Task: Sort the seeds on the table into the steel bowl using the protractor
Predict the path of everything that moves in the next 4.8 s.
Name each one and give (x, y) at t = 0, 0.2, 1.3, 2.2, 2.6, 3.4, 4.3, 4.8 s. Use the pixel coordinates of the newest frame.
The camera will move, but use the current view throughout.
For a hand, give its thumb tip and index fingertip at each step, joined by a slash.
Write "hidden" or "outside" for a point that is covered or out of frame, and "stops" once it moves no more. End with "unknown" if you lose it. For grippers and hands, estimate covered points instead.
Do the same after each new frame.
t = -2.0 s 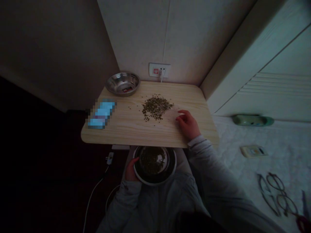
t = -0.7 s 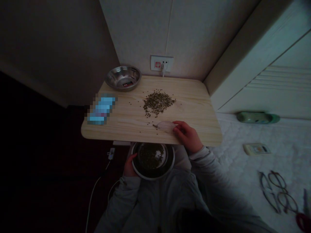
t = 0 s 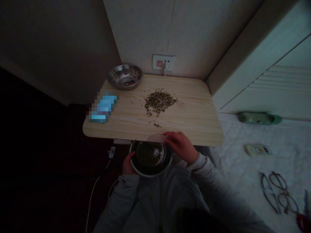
clear plastic protractor: (157, 138) (157, 135) (157, 120) (170, 120) (165, 119) (160, 124) (157, 131) (156, 139)
steel bowl with green seeds: (151, 156) (151, 156) (145, 154) (151, 155) (153, 157) (154, 157) (155, 157) (158, 157)
left hand: (136, 152)/(138, 151) (136, 153)/(137, 151) (130, 152)/(131, 150) (135, 152)/(135, 150) (139, 153)/(139, 152) (139, 152)/(139, 151) (140, 152)/(142, 150) (143, 151)/(144, 150)
right hand: (168, 140)/(163, 135) (167, 138)/(163, 132) (164, 123)/(164, 118) (179, 124)/(177, 118) (174, 121)/(172, 116) (171, 124)/(167, 119) (166, 131)/(163, 126) (165, 139)/(160, 134)

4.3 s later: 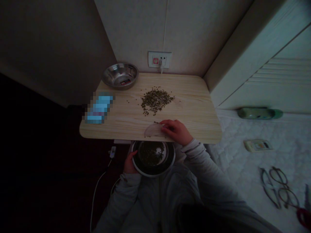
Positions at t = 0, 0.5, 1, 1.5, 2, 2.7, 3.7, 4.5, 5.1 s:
clear plastic protractor: (154, 130) (153, 139) (173, 117) (164, 118) (161, 122) (161, 125) (167, 125) (160, 133) (168, 122)
steel bowl with green seeds: (154, 156) (156, 155) (164, 158) (159, 156) (155, 155) stops
left hand: (138, 151)/(140, 149) (141, 151)/(142, 149) (149, 150)/(152, 149) unknown
right hand: (163, 129)/(160, 125) (162, 138)/(157, 133) (180, 122)/(179, 116) (173, 121)/(172, 115) (171, 124)/(168, 118) (171, 125)/(168, 121) (176, 124)/(173, 121) (169, 131)/(166, 128) (178, 123)/(176, 120)

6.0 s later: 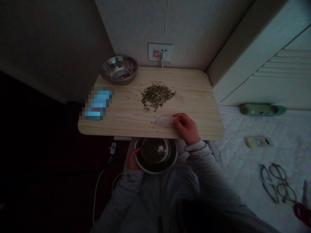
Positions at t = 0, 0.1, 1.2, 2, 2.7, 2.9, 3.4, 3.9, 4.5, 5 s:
clear plastic protractor: (165, 120) (163, 122) (157, 130) (166, 121) (166, 121) (165, 121) (160, 127) (159, 122) (155, 124) (153, 128)
right hand: (175, 121)/(173, 117) (173, 123)/(170, 118) (167, 130)/(164, 126) (175, 123)/(175, 119) (176, 122)/(175, 118) (175, 122)/(174, 119) (171, 127)/(169, 123) (169, 122)/(167, 118) (165, 125)/(163, 121) (163, 127)/(161, 123)

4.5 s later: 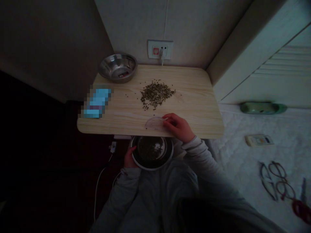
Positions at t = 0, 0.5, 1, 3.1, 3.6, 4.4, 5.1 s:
clear plastic protractor: (155, 123) (153, 126) (153, 127) (165, 103) (158, 108) (165, 117) (161, 130)
right hand: (165, 123)/(163, 120) (163, 126)/(160, 122) (163, 126)/(161, 123) (172, 105)/(170, 101) (170, 108)/(166, 104) (177, 118)/(174, 114) (172, 128)/(169, 125)

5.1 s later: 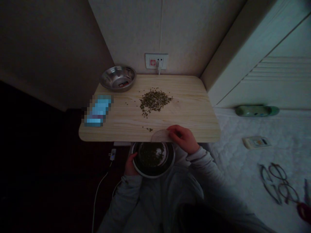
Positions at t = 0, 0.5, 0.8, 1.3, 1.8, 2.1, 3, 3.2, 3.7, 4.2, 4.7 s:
clear plastic protractor: (160, 136) (160, 125) (160, 127) (156, 129) (154, 131) (158, 130) (154, 127) (154, 127) (152, 138) (156, 132) (157, 127)
right hand: (171, 133)/(167, 130) (171, 125)/(168, 122) (171, 126)/(167, 123) (166, 130)/(163, 126) (165, 132)/(162, 127) (169, 133)/(166, 127) (165, 129)/(163, 124) (166, 129)/(163, 124) (164, 138)/(160, 133) (167, 136)/(165, 130) (169, 131)/(167, 125)

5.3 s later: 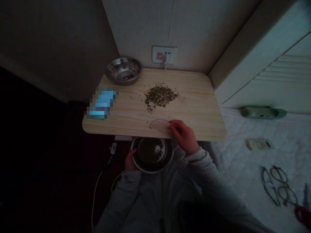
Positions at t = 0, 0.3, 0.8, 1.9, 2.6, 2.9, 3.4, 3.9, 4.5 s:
clear plastic protractor: (159, 125) (161, 128) (159, 131) (165, 123) (155, 119) (149, 121) (146, 135) (155, 120) (181, 104)
steel bowl with green seeds: (153, 152) (153, 152) (153, 152) (152, 152) (150, 152) (149, 151) (146, 150) (148, 152) (148, 154)
right hand: (172, 129)/(169, 123) (173, 131)/(170, 126) (171, 134)/(168, 128) (175, 128)/(173, 125) (165, 123)/(161, 121) (160, 125)/(156, 123) (158, 135)/(153, 135) (165, 126)/(161, 123) (191, 106)/(188, 104)

